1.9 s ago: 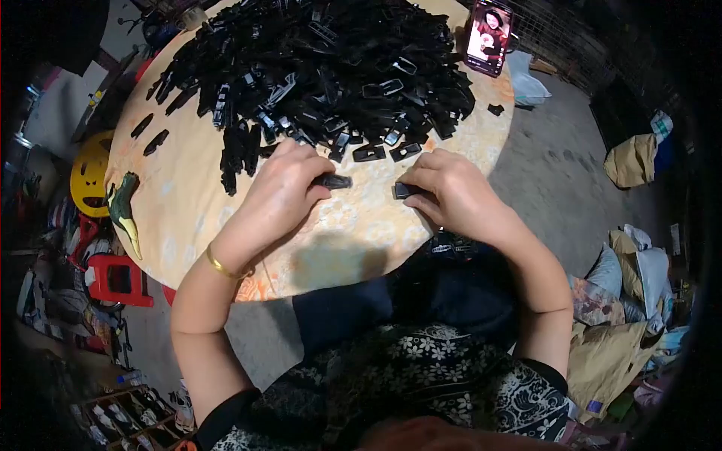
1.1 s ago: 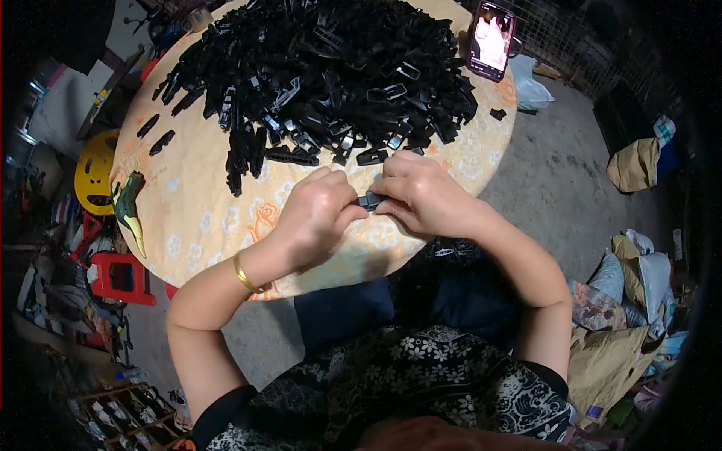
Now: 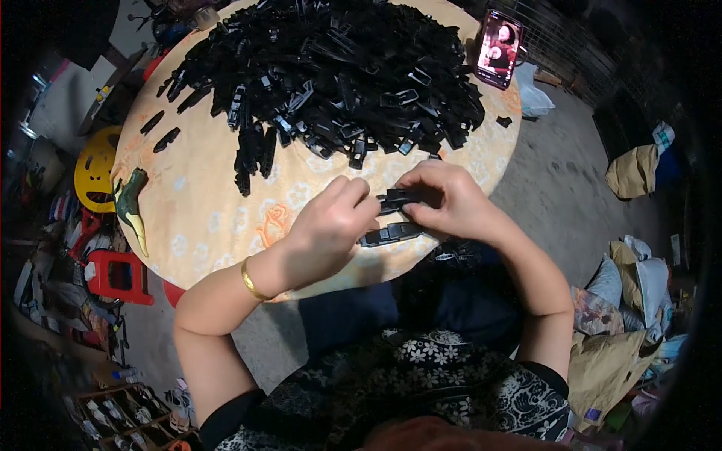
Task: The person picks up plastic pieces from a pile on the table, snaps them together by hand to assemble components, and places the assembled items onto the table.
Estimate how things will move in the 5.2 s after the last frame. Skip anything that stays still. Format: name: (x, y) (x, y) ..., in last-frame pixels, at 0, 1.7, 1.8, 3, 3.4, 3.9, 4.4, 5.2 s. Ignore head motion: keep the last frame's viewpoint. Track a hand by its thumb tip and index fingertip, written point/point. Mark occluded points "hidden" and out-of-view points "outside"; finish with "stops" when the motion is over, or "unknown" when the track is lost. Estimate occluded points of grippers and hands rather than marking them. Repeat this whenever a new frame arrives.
long black plastic piece: (386, 204) (391, 240) stops
long black plastic piece: hidden hidden hidden hidden hidden hidden (245, 156) (381, 208)
small black plastic cover: hidden hidden hidden (393, 161) (353, 161) (410, 180) (422, 182) (441, 184)
left hand: (372, 224)/(370, 214) (348, 223)/(340, 205) (337, 207)/(327, 191) (337, 139)/(340, 126) (328, 137)/(330, 123) (275, 133)/(259, 131) (249, 175)/(237, 152) (366, 207)/(365, 202)
right hand: (409, 207)/(402, 186) (354, 181)/(355, 152) (353, 171)/(359, 148) (398, 168)/(393, 152) (364, 169)/(358, 160) (417, 192)/(404, 176) (415, 193)/(412, 185) (453, 197)/(450, 173)

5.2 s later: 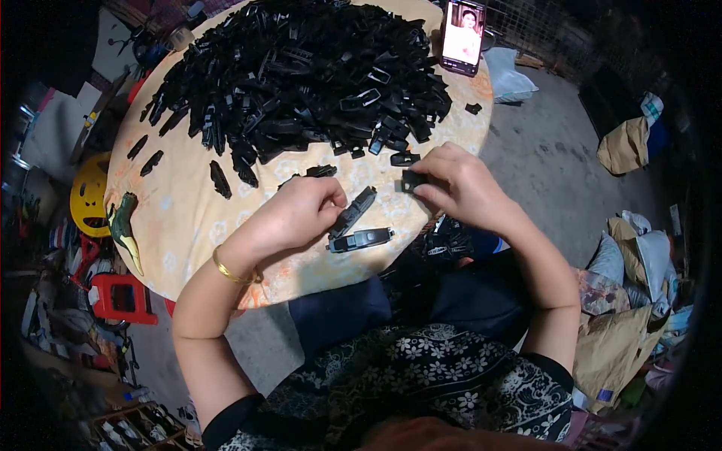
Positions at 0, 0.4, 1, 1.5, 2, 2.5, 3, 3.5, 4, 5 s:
long black plastic piece: (353, 211) (358, 210) (366, 210) (366, 204) (375, 203) (359, 195) (368, 221) (373, 212) (373, 203) (369, 203)
small black plastic cover: (412, 180) (402, 182) (394, 205) hidden hidden hidden hidden hidden hidden (405, 191)
left hand: (338, 211)/(337, 206) (338, 224)/(339, 204) (349, 228)/(342, 220) (348, 221)/(337, 215) (346, 214)/(335, 206) (340, 211)/(336, 195) (347, 242)/(348, 219) (354, 235)/(352, 216) (352, 221)/(349, 208) (356, 215)/(353, 204)
right hand: (425, 192)/(419, 169) (415, 196)/(406, 173) (407, 215)/(394, 199) (444, 163)/(432, 148) (499, 279)/(498, 270) (415, 311)/(417, 309) (392, 260)/(396, 257) (385, 275)/(387, 269) (435, 292)/(436, 288) (430, 207)/(421, 191)

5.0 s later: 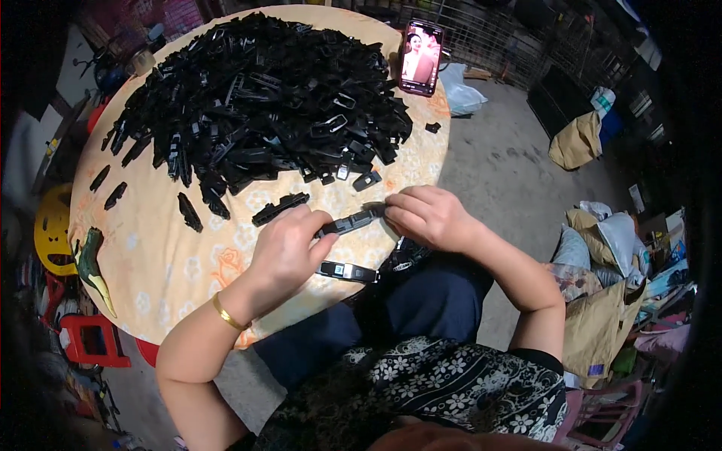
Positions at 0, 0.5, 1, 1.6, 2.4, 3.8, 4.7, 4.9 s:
long black plastic piece: (344, 224) (347, 224) (346, 229) (352, 244) (352, 244) (352, 244) hidden hidden
small black plastic cover: (376, 210) (381, 208) (357, 225) hidden hidden hidden hidden hidden
long black plastic piece: (280, 209) (280, 209) (280, 209) (314, 212) (326, 222) (351, 263) stops
small black plastic cover: (367, 180) (367, 180) (367, 180) (365, 183) (346, 211) hidden hidden hidden
small black plastic cover: hidden hidden hidden hidden hidden (356, 197) (341, 205) (349, 208)
left hand: (331, 238)/(327, 227) (331, 237)/(327, 230) (338, 242)/(334, 233) (300, 223)/(304, 201) (321, 238)/(313, 221) (311, 228)/(310, 209) (308, 224)/(305, 209) (312, 230)/(304, 216)
right hand: (400, 223)/(391, 209) (385, 217)/(383, 198) (366, 236)/(362, 217) (365, 196)/(358, 178) (359, 216)/(351, 199) (359, 187)/(358, 177) (353, 219)/(349, 200) (362, 217)/(355, 200)

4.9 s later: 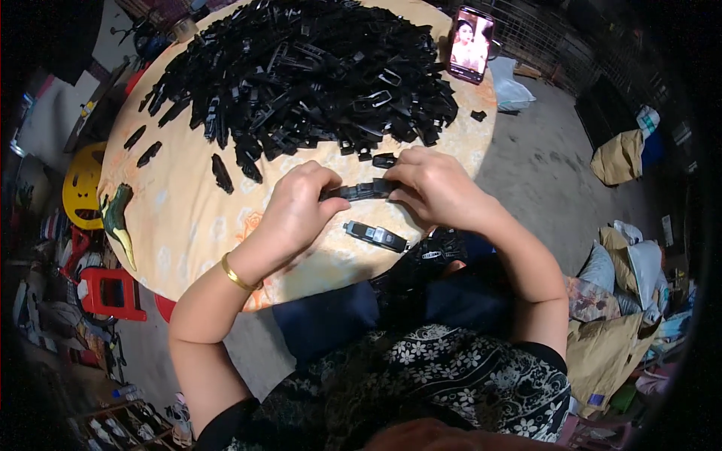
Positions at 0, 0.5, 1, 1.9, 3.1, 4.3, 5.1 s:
long black plastic piece: (351, 193) (351, 194) (357, 215) (375, 235) stops
small black plastic cover: (384, 187) (381, 183) (367, 212) hidden hidden hidden hidden
small black plastic cover: (384, 160) (384, 160) (384, 160) (392, 179) hidden hidden hidden
long black plastic piece: hidden hidden hidden hidden hidden (333, 181) (347, 204)
left hand: (343, 205)/(337, 190) (344, 206)/(337, 195) (344, 206)/(339, 194) (314, 178)/(315, 164) (325, 155)/(316, 128) (315, 188)/(313, 169) (346, 212)/(341, 197)
right hand: (396, 198)/(390, 180) (395, 191)/(388, 175) (374, 215)/(378, 196) (395, 192)/(392, 172) (371, 163)/(371, 138) (396, 195)/(385, 181) (386, 207)/(381, 187)

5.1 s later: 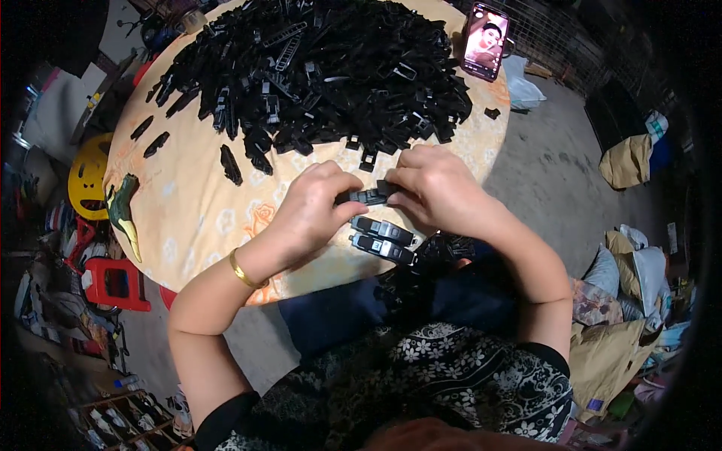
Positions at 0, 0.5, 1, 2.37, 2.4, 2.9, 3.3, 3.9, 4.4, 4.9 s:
long black plastic piece: (363, 197) (366, 214) (374, 231) stops
small black plastic cover: (388, 188) (375, 210) hidden hidden hidden hidden hidden hidden hidden hidden
long black plastic piece: hidden hidden hidden (359, 195) (359, 196) (380, 228) stops
long black plastic piece: hidden hidden hidden hidden hidden hidden (363, 95) (365, 190) (363, 198) (372, 207)
small black plastic cover: hidden hidden hidden hidden hidden hidden (388, 160) (398, 179) (370, 199) hidden
left hand: (358, 206)/(354, 190) (359, 221)/(353, 207) (279, 99)/(296, 76) (351, 208)/(346, 196) (349, 209)/(344, 197) (355, 173)/(353, 153) (341, 106)/(343, 84) (344, 207)/(338, 194) (357, 214)/(347, 200) (291, 65)/(280, 48)
right hand: (399, 202)/(395, 181) (387, 218)/(382, 203) (379, 173)/(371, 160) (396, 203)/(390, 183) (398, 205)/(391, 185) (386, 188)/(385, 163) (389, 169)/(391, 154) (410, 192)/(405, 172) (382, 209)/(374, 190) (393, 160)/(393, 144)

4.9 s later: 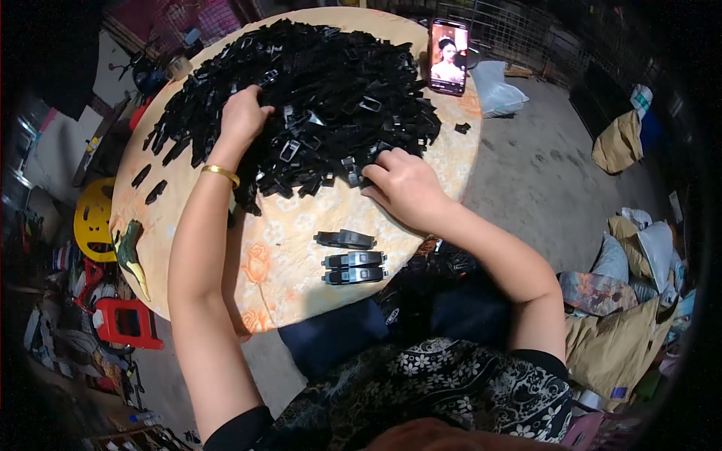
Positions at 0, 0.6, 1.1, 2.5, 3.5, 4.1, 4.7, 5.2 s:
long black plastic piece: hidden (330, 208) (346, 219) (355, 250) stops
small black plastic cover: hidden (377, 188) (358, 215) hidden hidden hidden hidden hidden
long black plastic piece: hidden hidden hidden hidden (331, 216) (339, 221) (354, 242) (354, 242)
small black plastic cover: hidden hidden hidden hidden (357, 203) (346, 218) hidden hidden
small black plastic cover: hidden hidden hidden hidden hidden hidden (372, 175) (372, 191)
left hand: (269, 109)/(258, 93) (312, 193)/(324, 192) (337, 224)/(339, 213) (260, 98)/(248, 84) (331, 228)/(327, 209) (333, 232)/(321, 224) (309, 112)/(299, 88) (290, 140)/(275, 113)
right hand: (371, 189)/(368, 174) (381, 195)/(371, 181) (362, 220)/(351, 199) (351, 197)/(350, 186) (366, 212)/(361, 196) (354, 229)/(347, 213) (379, 186)/(377, 168) (383, 196)/(372, 178)

